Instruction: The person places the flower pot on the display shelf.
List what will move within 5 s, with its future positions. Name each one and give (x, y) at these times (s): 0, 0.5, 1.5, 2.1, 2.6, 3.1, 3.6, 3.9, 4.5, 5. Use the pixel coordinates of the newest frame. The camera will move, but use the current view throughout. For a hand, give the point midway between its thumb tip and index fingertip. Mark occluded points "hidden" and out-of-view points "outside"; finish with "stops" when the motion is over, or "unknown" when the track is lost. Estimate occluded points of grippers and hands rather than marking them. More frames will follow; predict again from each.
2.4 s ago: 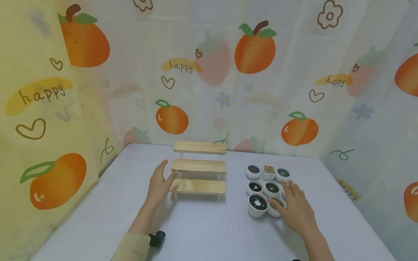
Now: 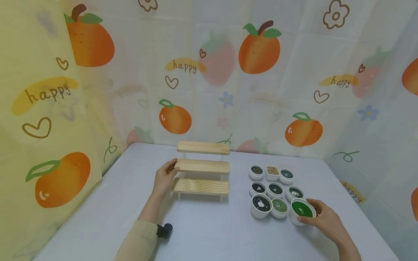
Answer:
white pot with bright green top: (302, 212) (303, 210) (284, 185) (260, 168) (248, 159) (240, 154) (225, 147) (215, 145) (201, 142) (197, 141)
right hand: (295, 206) (298, 203) (279, 181) (256, 164) (243, 155) (236, 151) (221, 143) (210, 141) (197, 138) (193, 136)

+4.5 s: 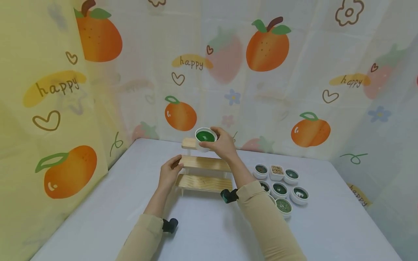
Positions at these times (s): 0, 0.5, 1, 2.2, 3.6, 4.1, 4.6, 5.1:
white pot with bright green top: (206, 139) (202, 138) (200, 137) stops
right hand: (202, 135) (198, 133) (196, 132) (194, 130) (240, 135) (256, 151) (269, 166) (281, 179)

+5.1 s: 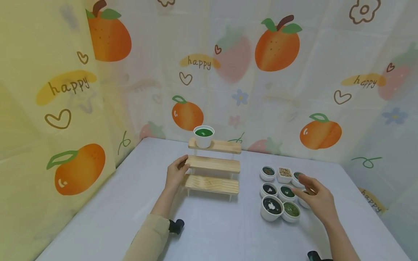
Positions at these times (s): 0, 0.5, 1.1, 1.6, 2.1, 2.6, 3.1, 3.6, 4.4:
small round white pot with pale green top: (291, 212) (291, 212) (291, 212) (291, 212) (291, 211) (291, 211) (292, 211) (296, 207) (291, 192)
right hand: (290, 181) (291, 194) (288, 203) (287, 207) (286, 209) (286, 209) (287, 207) (292, 204) (288, 189)

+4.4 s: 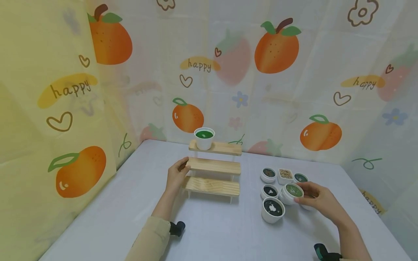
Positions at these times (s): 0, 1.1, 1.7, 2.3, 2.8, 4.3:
small round white pot with pale green top: (292, 194) (271, 171) (263, 165) (253, 161) (245, 157) (227, 145)
right hand: (289, 190) (269, 169) (260, 163) (249, 159) (242, 155) (223, 143)

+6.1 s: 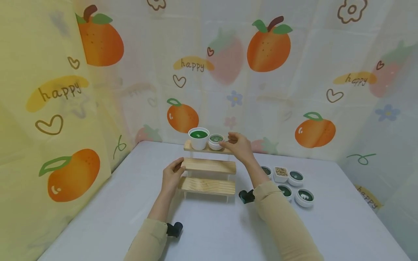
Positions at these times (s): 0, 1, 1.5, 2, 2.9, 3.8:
right hand: (220, 137) (243, 141) (251, 149) (260, 164) (270, 191) (268, 203)

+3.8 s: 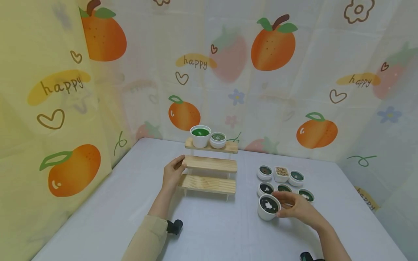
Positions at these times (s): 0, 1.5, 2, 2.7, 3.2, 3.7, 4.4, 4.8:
tall white pot with dark top and white patch: (268, 207) (265, 197) (262, 185) (255, 166) (251, 159) (248, 149) (241, 141) (239, 141)
right hand: (269, 202) (265, 192) (261, 180) (253, 162) (250, 155) (246, 147) (240, 138) (238, 137)

